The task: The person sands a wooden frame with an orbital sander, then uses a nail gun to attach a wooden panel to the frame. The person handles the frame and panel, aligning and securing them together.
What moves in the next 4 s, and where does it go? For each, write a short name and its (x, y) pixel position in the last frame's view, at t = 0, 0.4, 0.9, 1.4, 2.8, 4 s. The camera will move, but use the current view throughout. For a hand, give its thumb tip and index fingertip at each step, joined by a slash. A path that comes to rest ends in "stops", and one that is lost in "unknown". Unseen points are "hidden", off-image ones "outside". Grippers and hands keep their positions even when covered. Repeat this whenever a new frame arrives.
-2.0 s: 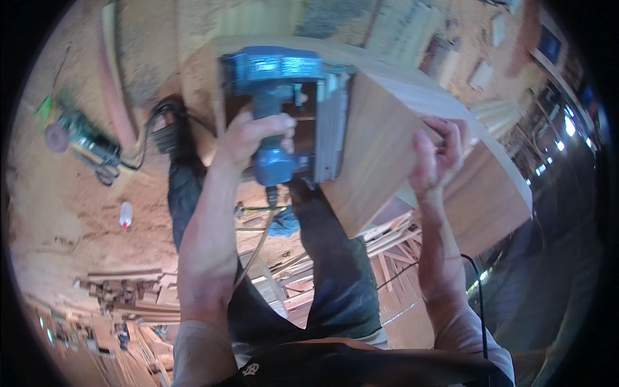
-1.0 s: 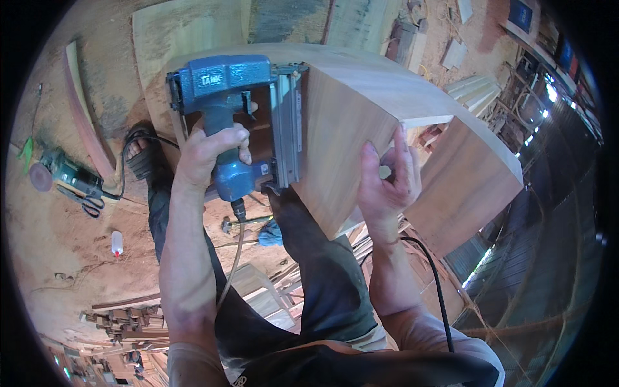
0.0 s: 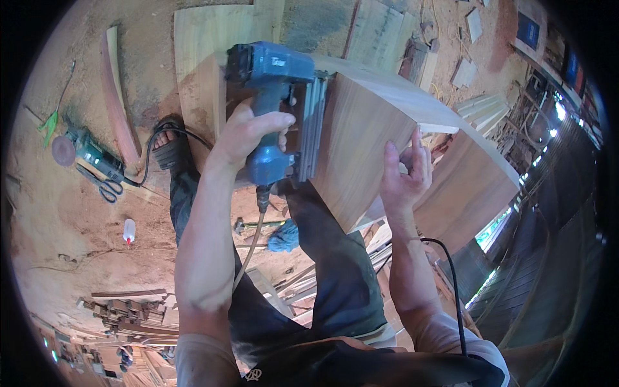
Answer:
blue pneumatic nail gun: (279, 102) (301, 142) (315, 154) (312, 146) (302, 124) (290, 111)
left hand: (292, 118)/(290, 111) (305, 188)/(309, 149) (321, 199)/(322, 160) (324, 189)/(322, 177) (313, 156)/(314, 138) (296, 137)/(303, 116)
right hand: (390, 146)/(414, 125) (384, 149)/(406, 125) (417, 133)/(418, 110) (400, 127)/(402, 111) stops

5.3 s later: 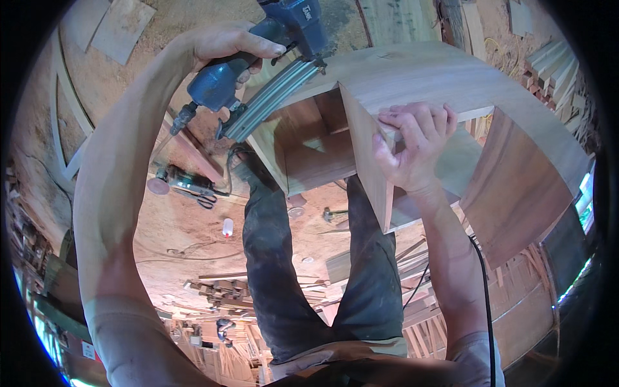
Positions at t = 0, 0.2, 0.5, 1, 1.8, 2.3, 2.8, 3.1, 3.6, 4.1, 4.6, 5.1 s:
blue pneumatic nail gun: (269, 58) (283, 61) (284, 56) (287, 52) (291, 50) (300, 58) (301, 53) (267, 68) (230, 332) (337, 280) (375, 248) (393, 193)
left hand: (283, 53)/(269, 57) (295, 47)/(282, 54) (299, 43)/(283, 53) (307, 43)/(291, 48) (313, 38)/(288, 51) (320, 34)/(297, 52) (325, 32)/(298, 48) (278, 72)/(263, 59) (251, 331)/(242, 329) (356, 283)/(352, 283) (381, 254)/(378, 241) (386, 199)/(391, 182)
right hand: (382, 135)/(388, 123) (377, 140)/(385, 127) (376, 140)/(383, 129) (375, 140)/(385, 116) (374, 137)/(406, 83) (351, 143)/(412, 81) (343, 146)/(413, 77) (346, 140)/(394, 80) (348, 129)/(367, 71) (370, 57)/(370, 20) (366, 6)/outside outside

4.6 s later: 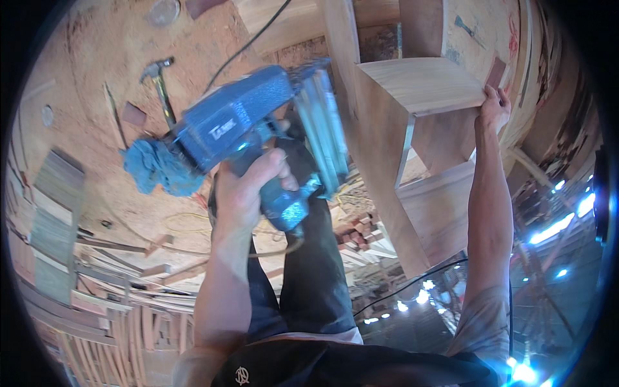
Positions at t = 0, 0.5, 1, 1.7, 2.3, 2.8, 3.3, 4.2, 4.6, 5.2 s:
blue pneumatic nail gun: (266, 135) (329, 121) (323, 111) (323, 119) (325, 122) (326, 119) (331, 133) (332, 134) (335, 152) (343, 158)
left hand: (277, 152)/(277, 134) (324, 114)/(341, 112) (323, 107)/(336, 104) (324, 117)/(336, 110) (331, 126)/(342, 117) (332, 124)/(342, 115) (338, 139)/(348, 130) (340, 142)/(348, 131) (344, 159)/(353, 144) (353, 172)/(360, 152)
right hand: (485, 86)/(495, 87) (504, 86)/(502, 83) (506, 86)/(503, 83) (504, 86)/(503, 83) (504, 84)/(502, 81) stops

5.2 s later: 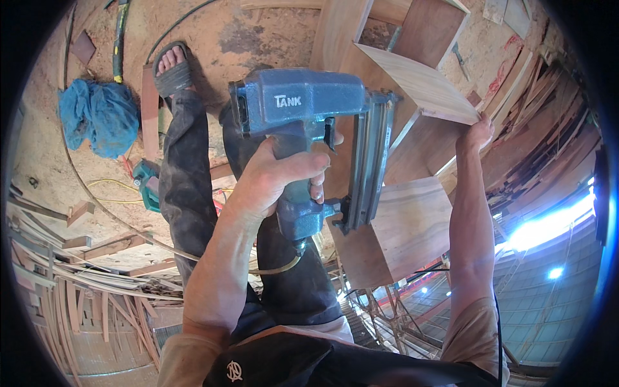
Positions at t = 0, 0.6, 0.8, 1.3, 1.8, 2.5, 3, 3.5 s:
blue pneumatic nail gun: (314, 138) (303, 137) (258, 153) (323, 162) (327, 165) (300, 158) hidden hidden
left hand: (330, 158)/(333, 138) (313, 156)/(321, 136) (259, 162)/(269, 129) (320, 155)/(330, 140) (325, 161)/(336, 149) (308, 156)/(299, 136) unknown
right hand: (484, 112)/(481, 110) (481, 110)/(477, 110) (473, 105)/(471, 107) (470, 101)/(468, 106) (469, 100)/(469, 106) (458, 92)/(471, 102) (375, 105)/(390, 95) (379, 116)/(411, 133)

